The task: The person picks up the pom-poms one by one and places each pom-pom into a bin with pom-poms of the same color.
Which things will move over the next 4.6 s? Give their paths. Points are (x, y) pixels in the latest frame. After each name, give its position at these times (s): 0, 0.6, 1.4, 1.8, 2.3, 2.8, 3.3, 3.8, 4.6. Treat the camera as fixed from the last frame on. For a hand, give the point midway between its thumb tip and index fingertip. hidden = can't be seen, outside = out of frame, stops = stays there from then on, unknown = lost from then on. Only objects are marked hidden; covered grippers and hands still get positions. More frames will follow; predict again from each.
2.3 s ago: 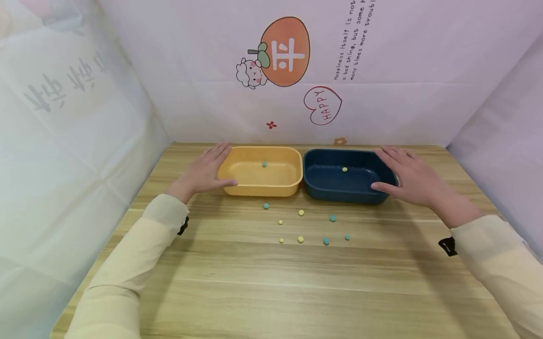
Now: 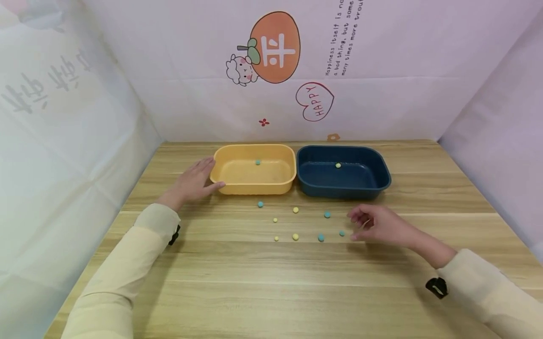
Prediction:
small blue pom-pom: (342, 234) (342, 234) (342, 234) (342, 234) (342, 233) (342, 232) (340, 227) (338, 218) (318, 195)
right hand: (355, 228) (351, 231) (346, 236) (346, 235) (346, 235) (347, 235) (346, 229) (342, 220) (323, 198)

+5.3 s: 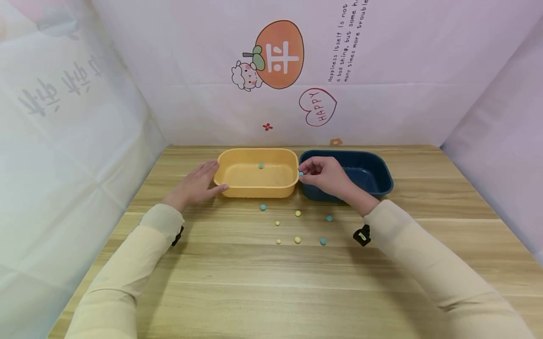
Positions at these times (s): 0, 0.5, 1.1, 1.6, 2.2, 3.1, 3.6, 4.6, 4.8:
small blue pom-pom: (300, 174) (289, 164) (280, 162) (274, 164) (275, 162) (278, 168) stops
right hand: (305, 175) (294, 165) (285, 163) (279, 165) (280, 162) (280, 159) (281, 157) (298, 171) (305, 180)

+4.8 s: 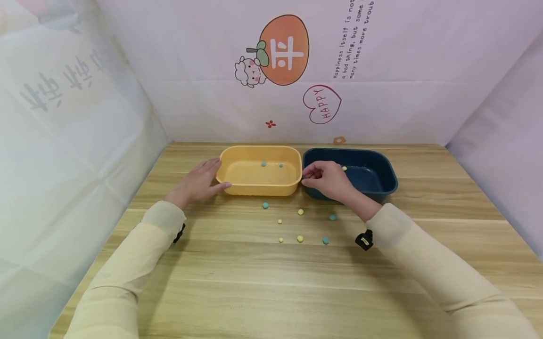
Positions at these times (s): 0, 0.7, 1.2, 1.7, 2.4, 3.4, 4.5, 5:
blue pom-pom: (333, 218) (333, 218) (333, 218) (333, 218) (331, 218) (331, 216) (329, 199) (319, 184)
right hand: (309, 179) (327, 200) (335, 212) (339, 216) (335, 219) (337, 219) (333, 201) (322, 186)

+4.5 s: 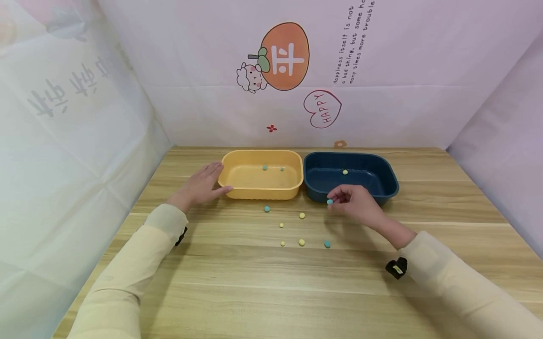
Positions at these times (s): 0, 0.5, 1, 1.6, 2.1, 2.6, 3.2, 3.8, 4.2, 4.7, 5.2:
blue pom-pom: (330, 202) (319, 187) (305, 176) (289, 163) (283, 160) (281, 159) (282, 161) (277, 181) stops
right hand: (334, 204) (323, 189) (308, 177) (292, 166) (287, 160) (285, 161) (286, 162) (286, 160) (287, 159) (293, 168) (302, 177)

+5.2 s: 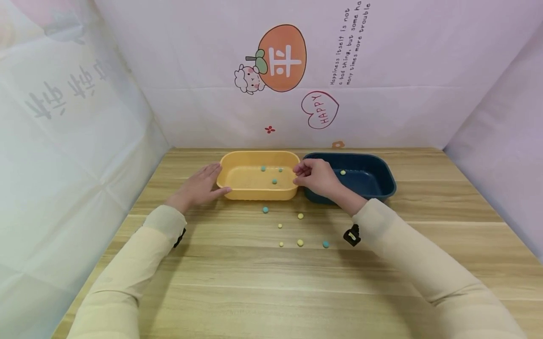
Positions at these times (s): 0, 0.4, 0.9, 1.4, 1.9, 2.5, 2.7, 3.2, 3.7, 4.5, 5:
right hand: (299, 177) (310, 192) (325, 201) (332, 216) (331, 231) (330, 245) (330, 246) (329, 246) (330, 246) (329, 245) (328, 240)

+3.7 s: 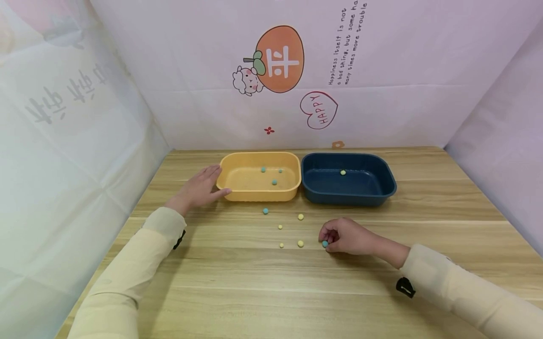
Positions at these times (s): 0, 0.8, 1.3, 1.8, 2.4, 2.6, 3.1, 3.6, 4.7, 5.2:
blue pom-pom: (325, 244) (324, 244) (323, 238) (322, 227) (313, 206) (309, 200) (295, 182) (281, 171) (265, 163) (262, 164)
right hand: (330, 246) (329, 246) (328, 240) (327, 228) (318, 208) (314, 201) (299, 183) (286, 171) (270, 164) (267, 165)

